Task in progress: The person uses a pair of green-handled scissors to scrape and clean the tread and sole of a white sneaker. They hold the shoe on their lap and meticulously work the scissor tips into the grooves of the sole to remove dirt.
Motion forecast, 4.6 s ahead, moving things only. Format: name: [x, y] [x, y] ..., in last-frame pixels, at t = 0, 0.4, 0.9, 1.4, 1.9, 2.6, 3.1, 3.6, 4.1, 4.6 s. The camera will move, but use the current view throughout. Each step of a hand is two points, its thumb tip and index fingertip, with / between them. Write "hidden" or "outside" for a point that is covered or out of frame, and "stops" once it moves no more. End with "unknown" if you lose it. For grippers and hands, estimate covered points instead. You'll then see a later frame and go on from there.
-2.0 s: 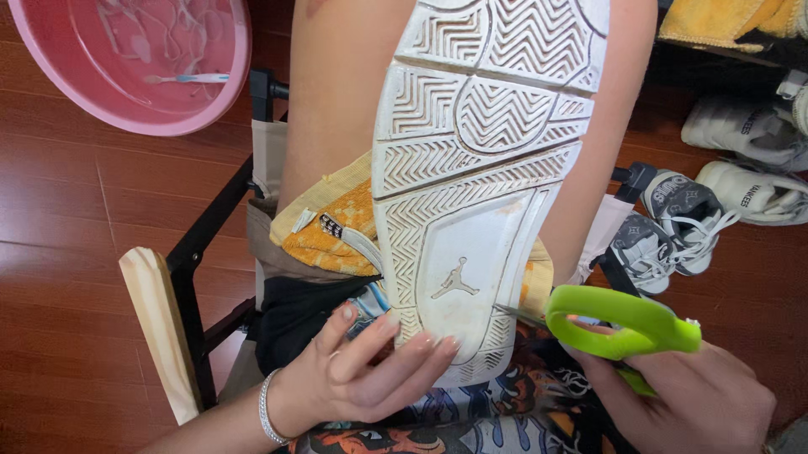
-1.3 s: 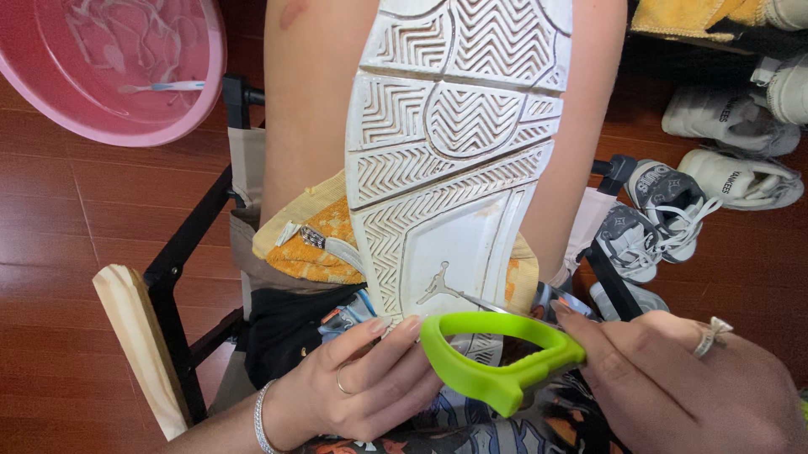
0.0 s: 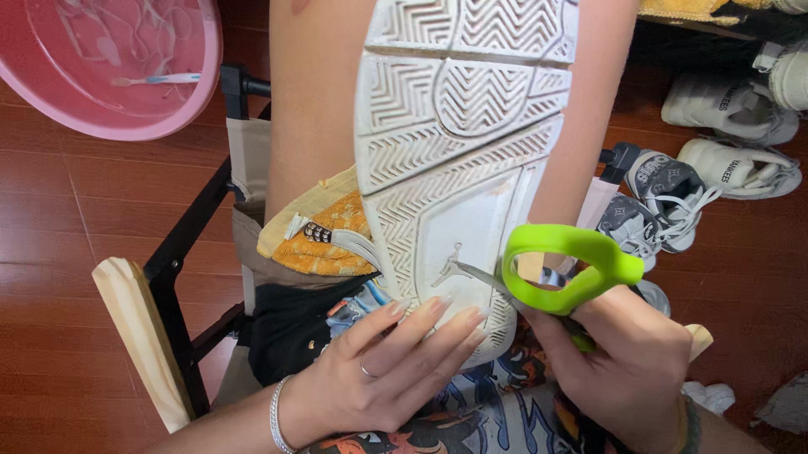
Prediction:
green-handled scissors: [568, 303] [588, 308] [597, 319] [590, 343] [563, 362] [572, 361] [560, 339] [580, 310] [586, 253] [570, 268]
white sneaker with Jumpman logo sole: [457, 154] [464, 161] [468, 157] [468, 151] [467, 143] [472, 142] [469, 139] [472, 145] [473, 145] [480, 147]
left hand: [447, 355]/[469, 328] [437, 360]/[468, 337] [437, 352]/[468, 335] [442, 358]/[464, 339] [450, 357]/[469, 333] [454, 370]/[483, 325] [452, 369]/[474, 330] [444, 377]/[471, 342] [435, 375]/[469, 337] [431, 381]/[458, 340]
right hand: [528, 305]/[542, 282] [544, 306]/[560, 279] [557, 322]/[567, 287] [569, 340]/[580, 310] [574, 368]/[579, 325] [567, 363]/[581, 320] [576, 340]/[567, 298] [588, 318]/[567, 272] [574, 235]/[541, 234] [545, 259]/[533, 254]

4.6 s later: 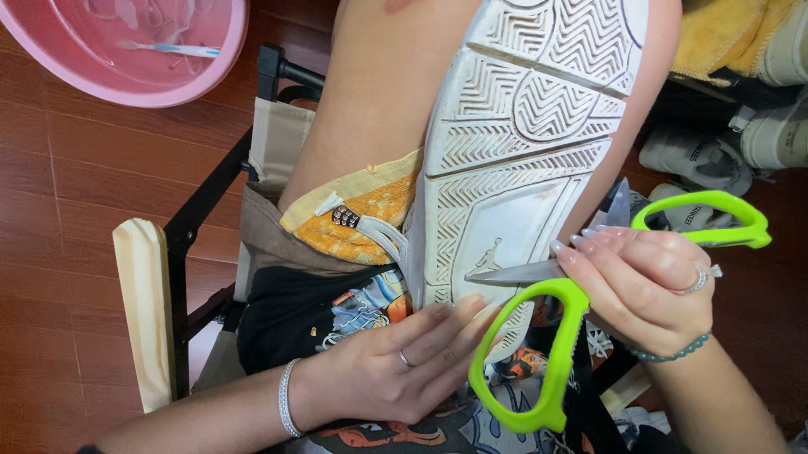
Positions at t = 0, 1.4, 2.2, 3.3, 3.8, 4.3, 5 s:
green-handled scissors: [593, 267] [548, 351] [520, 359] [527, 367] [593, 374] [646, 293] [634, 290]
white sneaker with Jumpman logo sole: [520, 151] [503, 149] [504, 147] [503, 160] [491, 153] [480, 172] [534, 178]
left hand: [452, 365]/[481, 328] [429, 356]/[452, 344] [438, 349]/[467, 340] [446, 360]/[476, 353] [450, 350]/[467, 348] [487, 409]/[487, 349] [577, 176]/[650, 205]
right hand: [568, 259]/[563, 251] [517, 378]/[539, 363] [506, 394]/[527, 381] [495, 363]/[513, 353] [551, 352]/[577, 346] [605, 294]/[616, 282] [599, 294]/[602, 278]

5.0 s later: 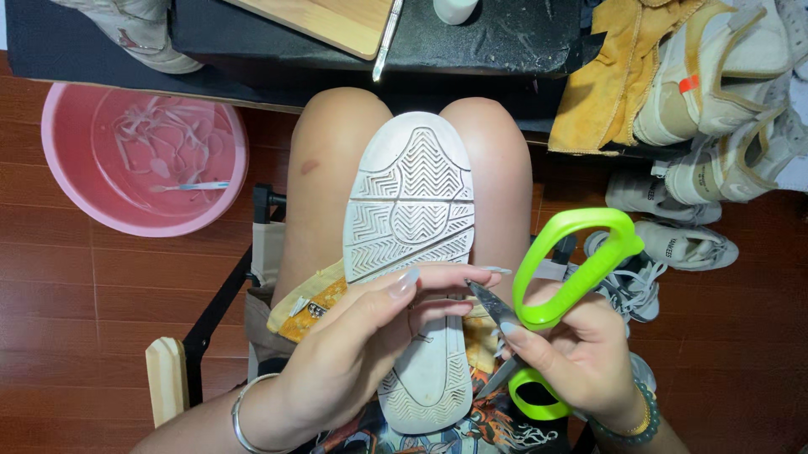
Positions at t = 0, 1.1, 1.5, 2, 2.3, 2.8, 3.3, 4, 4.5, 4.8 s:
green-handled scissors: [543, 330] [558, 334] [594, 326] [602, 319] [600, 317] [599, 318] [597, 312] [526, 350] [494, 369] [484, 375]
left hand: [407, 274]/[482, 278] [403, 237]/[475, 248] [385, 195]/[462, 181] outside outside [417, 78]/[407, 11] [290, 120]/[250, 50] [366, 367]/[324, 255] [396, 366]/[343, 283] [403, 377]/[344, 286]
right hand: [517, 337]/[517, 323] [536, 342]/[524, 332] [586, 327]/[559, 305] [599, 315]/[576, 297] [592, 314]/[574, 291] [588, 312]/[574, 292] [591, 308]/[571, 287] [509, 359]/[505, 337] [478, 386]/[480, 378] [468, 391]/[476, 386]

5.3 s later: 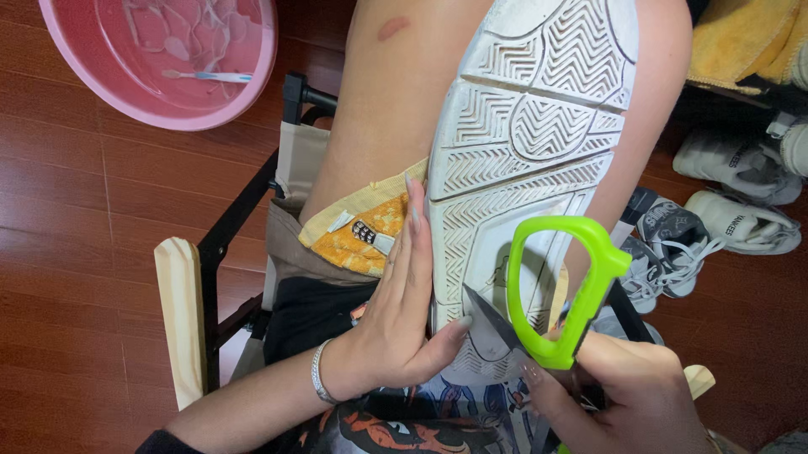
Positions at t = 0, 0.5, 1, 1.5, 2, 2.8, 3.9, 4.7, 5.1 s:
green-handled scissors: [553, 356] [551, 372] [534, 385] [527, 375] [537, 369] [650, 355] [574, 399] [559, 394] [571, 398]
white sneaker with Jumpman logo sole: [520, 183] [525, 183] [519, 186] [518, 182] [523, 182] [513, 181] [503, 179] [497, 181] [506, 188]
left hand: [465, 317]/[411, 211] [453, 323]/[420, 213] [447, 314]/[413, 214] [456, 318]/[424, 225] [458, 317]/[430, 212] [442, 309]/[408, 199] [453, 311]/[396, 208] [449, 295]/[395, 189] [455, 301]/[405, 185]
right hand: [536, 375]/[535, 356] [530, 398]/[537, 386] [531, 417]/[562, 423] [505, 391]/[535, 400] [506, 380]/[521, 364] [629, 342]/[621, 341] [592, 402]/[593, 368] [574, 400]/[577, 366] [546, 387]/[555, 355]

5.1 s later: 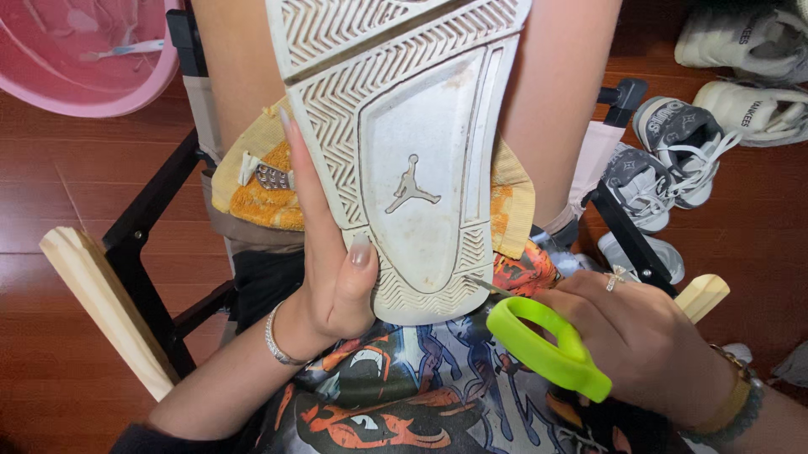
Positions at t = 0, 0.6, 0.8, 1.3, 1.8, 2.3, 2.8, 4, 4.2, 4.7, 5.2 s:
green-handled scissors: [562, 347] [583, 348] [573, 344] [562, 350] [592, 296] [596, 311] [554, 331] [610, 312] [609, 310] [607, 313] [591, 305]
left hand: [368, 244]/[291, 113] [365, 245]/[286, 128] [369, 246]/[287, 128] [369, 241]/[286, 115] [367, 243]/[291, 125] [367, 245]/[284, 119] [363, 245]/[285, 124] [366, 245]/[287, 124] [365, 246]/[286, 123] [371, 247]/[290, 135] [367, 246]/[289, 131]
right hand: [532, 338]/[536, 299] [556, 354]/[560, 308] [567, 368]/[570, 318] [552, 346]/[563, 308] [543, 313]/[535, 288] [572, 334]/[568, 304] [557, 348]/[559, 308] [576, 337]/[573, 305] [570, 334]/[568, 303] [563, 336]/[572, 314] [559, 334]/[557, 301]

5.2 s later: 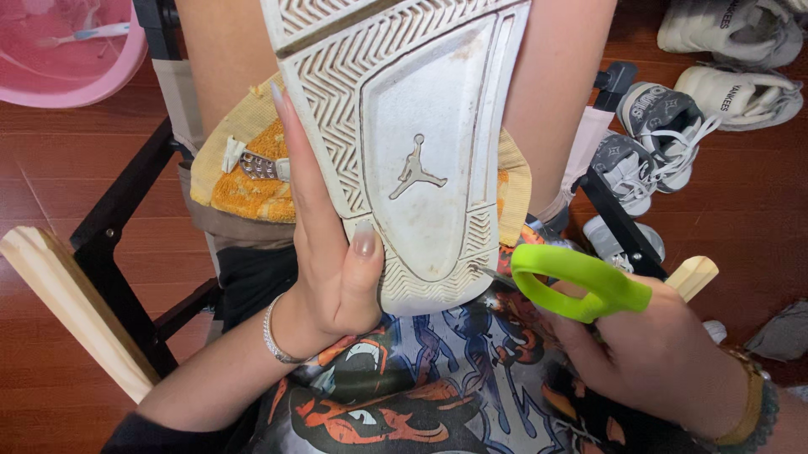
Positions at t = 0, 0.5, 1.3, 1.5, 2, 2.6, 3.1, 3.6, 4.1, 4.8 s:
green-handled scissors: [587, 296] [577, 313] [627, 285] [605, 288] [590, 291] [592, 288] [592, 284] [584, 290] [590, 285] [621, 264]
left hand: [369, 237]/[285, 115] [364, 233]/[279, 109] [364, 239]/[284, 109] [367, 234]/[285, 111] [371, 240]/[284, 113] [366, 241]/[282, 113] [371, 240]/[284, 110] [375, 238]/[286, 117] [380, 236]/[291, 112] [436, 334]/[445, 296]
right hand: [555, 326]/[553, 293] [549, 322]/[555, 287] [567, 297]/[570, 285] [558, 313]/[562, 297] [558, 317]/[567, 300] [554, 308]/[552, 281] [552, 310]/[560, 289] [571, 321]/[602, 316] [562, 321]/[564, 298] [587, 283]/[583, 280]

